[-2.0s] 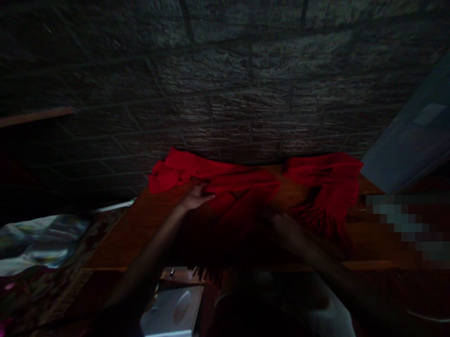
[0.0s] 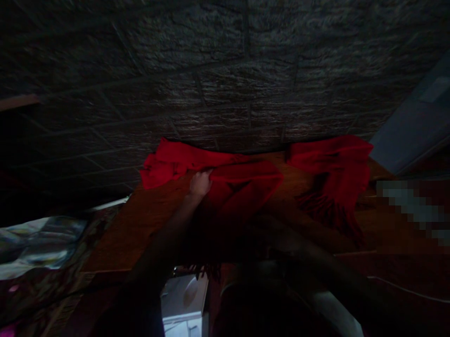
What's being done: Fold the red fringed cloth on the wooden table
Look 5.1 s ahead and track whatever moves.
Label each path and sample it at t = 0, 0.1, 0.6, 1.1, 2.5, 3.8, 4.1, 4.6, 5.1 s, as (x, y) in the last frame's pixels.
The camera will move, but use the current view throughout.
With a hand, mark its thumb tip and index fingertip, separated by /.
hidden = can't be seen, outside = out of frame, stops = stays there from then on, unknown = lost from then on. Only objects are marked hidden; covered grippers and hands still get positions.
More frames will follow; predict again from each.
red fringed scarf: (236, 198) (236, 199) (236, 197) (239, 196) (237, 193) (242, 188) (240, 175) (238, 72) outside
left hand: (209, 178)/(214, 168) (209, 178)/(214, 169) (207, 181)/(213, 166) (208, 181)/(211, 168) (207, 165)/(209, 166) (218, 175)/(216, 169) (215, 164)/(217, 158) (169, 63)/(177, 51) (152, 15)/(171, 11)
right hand: (245, 229)/(241, 235) (247, 230)/(242, 233) (257, 225)/(251, 228) (272, 176)/(265, 160) (267, 162)/(269, 154) (263, 168)/(271, 168) (268, 157)/(266, 157) (303, 36)/(294, 41) outside

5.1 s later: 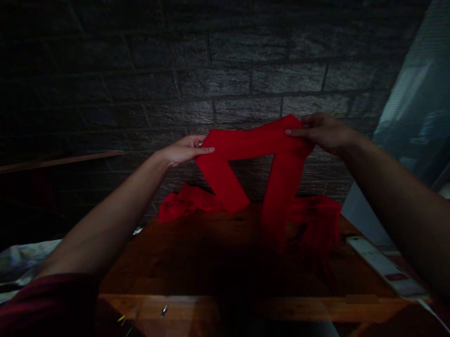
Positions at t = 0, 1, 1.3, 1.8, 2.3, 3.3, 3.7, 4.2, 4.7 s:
red fringed scarf: (252, 150) (253, 181) (247, 197) (242, 202) (241, 210) (249, 216) (250, 225) (249, 227) (245, 227)
left hand: (218, 152)/(222, 145) (220, 184)/(226, 176) (224, 200)/(227, 194) (222, 203)/(225, 198) (223, 205)/(220, 205) (215, 230)/(222, 223) (225, 244)/(236, 245) (235, 251)/(243, 245) (228, 239)/(230, 235)
right hand: (284, 132)/(283, 130) (287, 166)/(286, 164) (269, 185)/(269, 185) (260, 192)/(261, 190) (257, 202)/(257, 202) unknown

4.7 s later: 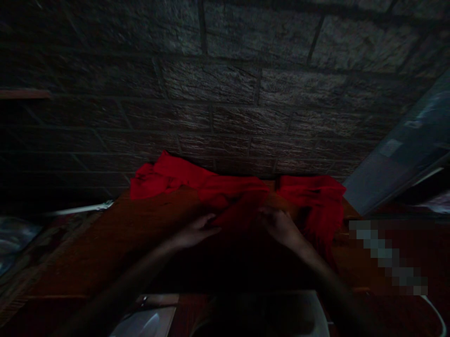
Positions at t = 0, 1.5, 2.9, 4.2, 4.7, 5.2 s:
red fringed scarf: (239, 211) (231, 205) (234, 206) (232, 204) (242, 195) (240, 196)
left hand: (220, 228)/(222, 219) (259, 202)/(251, 188) (223, 202)/(216, 188) (197, 243)/(203, 243) (217, 207)/(219, 208) (203, 201)/(206, 212)
right hand: (263, 220)/(254, 214) (260, 192)/(257, 184) (260, 194)/(261, 186) (217, 242)/(200, 242) (255, 185)/(251, 183) (224, 234)/(212, 215)

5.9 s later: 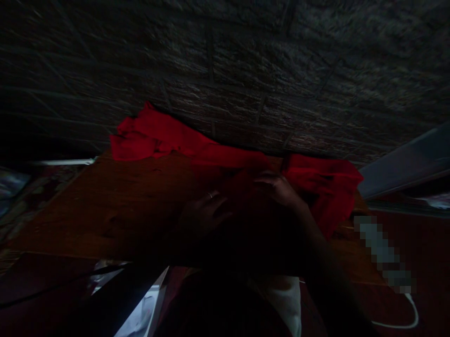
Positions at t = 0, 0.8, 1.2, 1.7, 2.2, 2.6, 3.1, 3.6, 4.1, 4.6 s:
red fringed scarf: (236, 187) (239, 187) (238, 186) (240, 182) (236, 182) (235, 177) (234, 177) (235, 177) (236, 177) (238, 180)
left hand: (229, 211)/(229, 204) (229, 207)/(232, 205) (238, 201)/(236, 200) (245, 203)/(244, 206) (254, 185)/(257, 177) (264, 180)/(261, 178) (262, 179)/(261, 178) (261, 178)/(261, 180) (262, 181)/(262, 183) (256, 185)/(251, 186)
right hand: (258, 186)/(251, 182) (261, 187)/(254, 186) (258, 185)/(252, 185) (267, 182)/(261, 181) (270, 175)/(272, 170) (268, 176)/(270, 172) (267, 176)/(270, 171) (269, 175)/(270, 171) stops

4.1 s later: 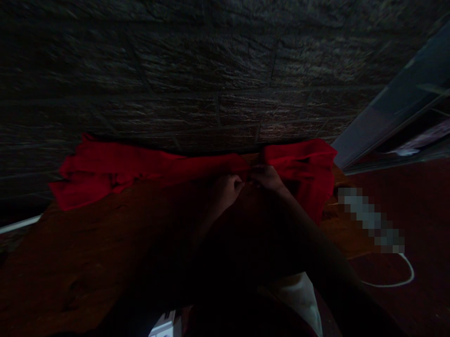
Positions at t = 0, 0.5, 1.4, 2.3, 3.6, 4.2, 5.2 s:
red fringed scarf: (214, 187) (218, 190) (219, 193) (220, 197) (217, 206) (218, 205) (218, 199)
left hand: (243, 184)/(243, 186) (237, 190)/(232, 192) (234, 206)/(229, 209) (216, 218)/(215, 221) (197, 255)/(201, 245) (201, 257)/(205, 254) (223, 221)/(224, 224)

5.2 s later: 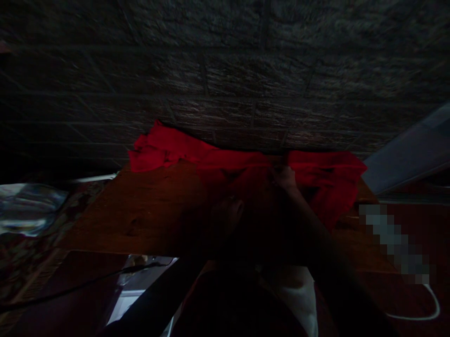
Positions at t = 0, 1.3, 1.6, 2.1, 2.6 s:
left hand: (241, 204)/(240, 208) (236, 186)/(238, 177) (233, 180)/(237, 179) (229, 192)/(229, 190) (212, 193)/(215, 190)
right hand: (270, 169)/(270, 172) (259, 184)/(260, 188) (258, 181)/(260, 188) (259, 181)/(261, 188) (261, 184)/(261, 188)

